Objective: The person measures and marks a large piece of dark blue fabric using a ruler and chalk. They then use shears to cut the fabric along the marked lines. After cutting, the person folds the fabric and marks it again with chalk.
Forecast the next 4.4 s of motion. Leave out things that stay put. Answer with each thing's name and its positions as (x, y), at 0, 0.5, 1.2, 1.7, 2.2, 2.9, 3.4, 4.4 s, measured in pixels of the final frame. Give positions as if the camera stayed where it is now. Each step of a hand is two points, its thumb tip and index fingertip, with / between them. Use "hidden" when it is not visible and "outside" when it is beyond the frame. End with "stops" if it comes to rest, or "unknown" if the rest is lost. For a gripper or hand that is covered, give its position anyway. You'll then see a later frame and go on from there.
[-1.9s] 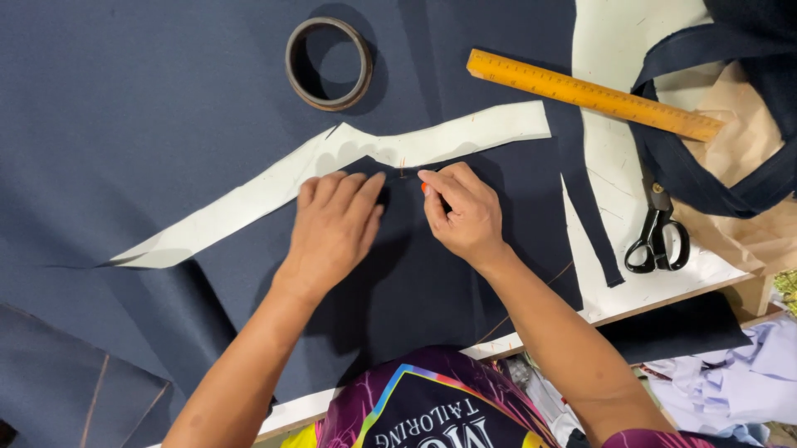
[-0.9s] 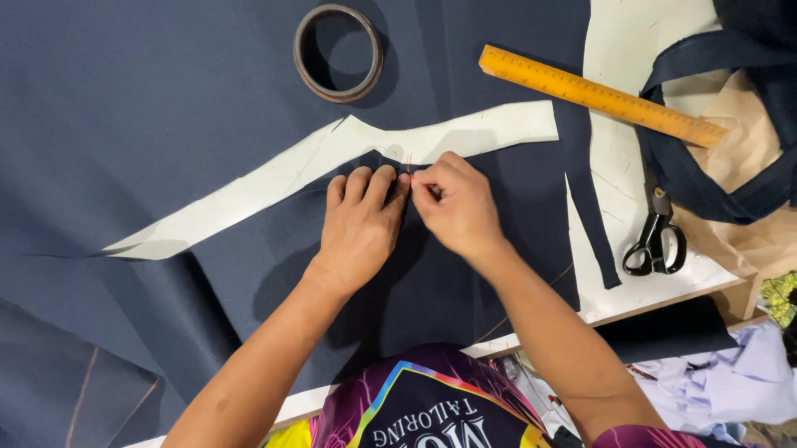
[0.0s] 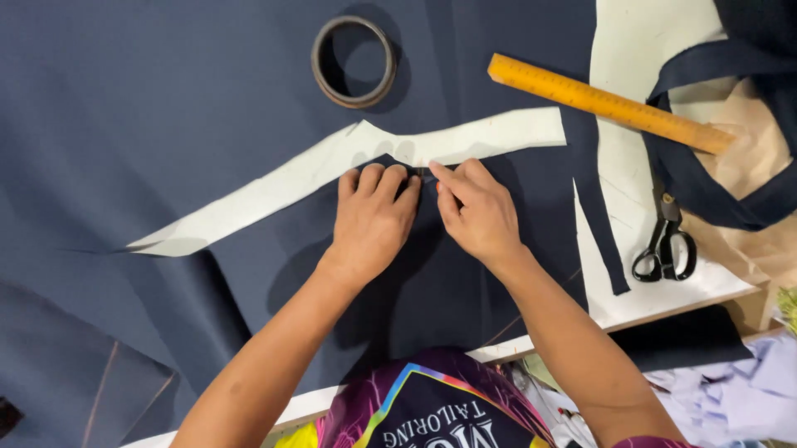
orange tailor's chalk: hidden hidden (440, 187) (426, 180) (431, 176) (532, 244) (588, 282) hidden
large cut navy fabric panel: (417, 268) (416, 272) (413, 275) (414, 273) (413, 272) (413, 272) (423, 281) (355, 344)
left hand: (412, 194)/(416, 182) (409, 176)/(409, 172) (410, 203)/(412, 199) (406, 200)/(411, 194) (402, 196)/(411, 186) (408, 200)/(412, 193) (380, 259)/(376, 223) (265, 378)/(255, 350)
right hand: (444, 183)/(430, 168) (441, 182)/(430, 166) (441, 183)/(441, 169) (426, 179)/(429, 168) (434, 174)/(435, 165) (419, 182)/(432, 201) (595, 278)/(582, 269) (551, 327)/(561, 335)

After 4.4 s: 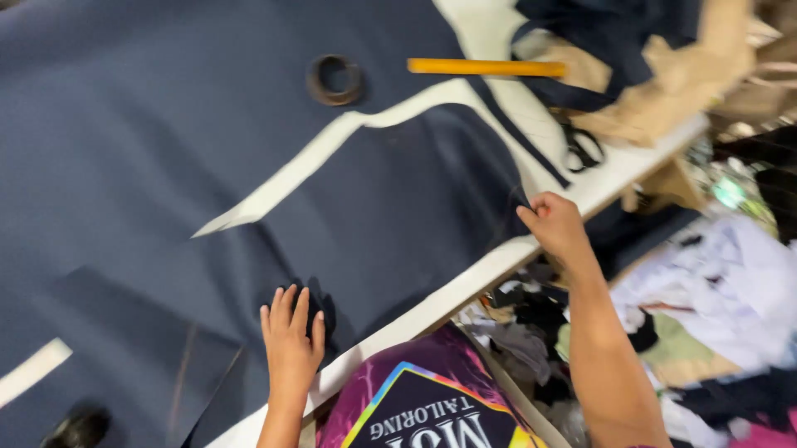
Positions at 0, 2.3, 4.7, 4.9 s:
large cut navy fabric panel: (380, 236) (144, 335) hidden (233, 307)
smaller navy fabric piece: (149, 355) (399, 220) (631, 237) (634, 233)
left hand: (318, 315)/(306, 292) (280, 343)/(231, 318) unknown
right hand: (522, 211)/(532, 215) (321, 291)/(322, 280) (662, 232)/(663, 256) (682, 196)/(674, 214)

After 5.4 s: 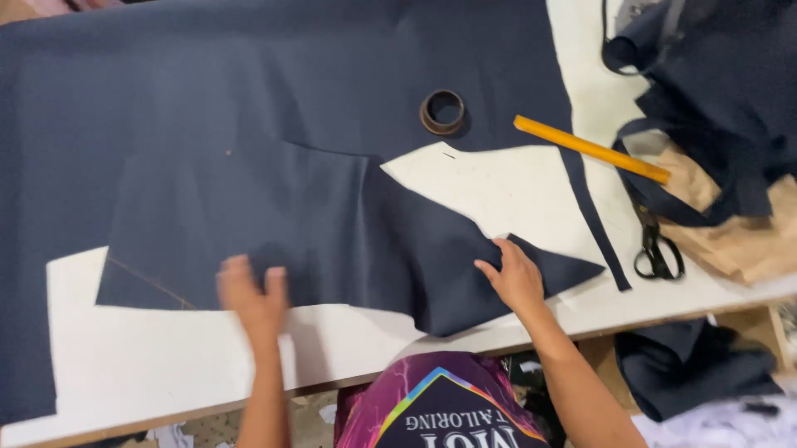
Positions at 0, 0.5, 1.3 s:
large cut navy fabric panel: (324, 236) (322, 223) (764, 229)
left hand: (279, 274)/(241, 260) (313, 269)/(317, 256) (452, 275)/(456, 258)
right hand: (477, 264)/(495, 239) (413, 238)/(410, 221) outside

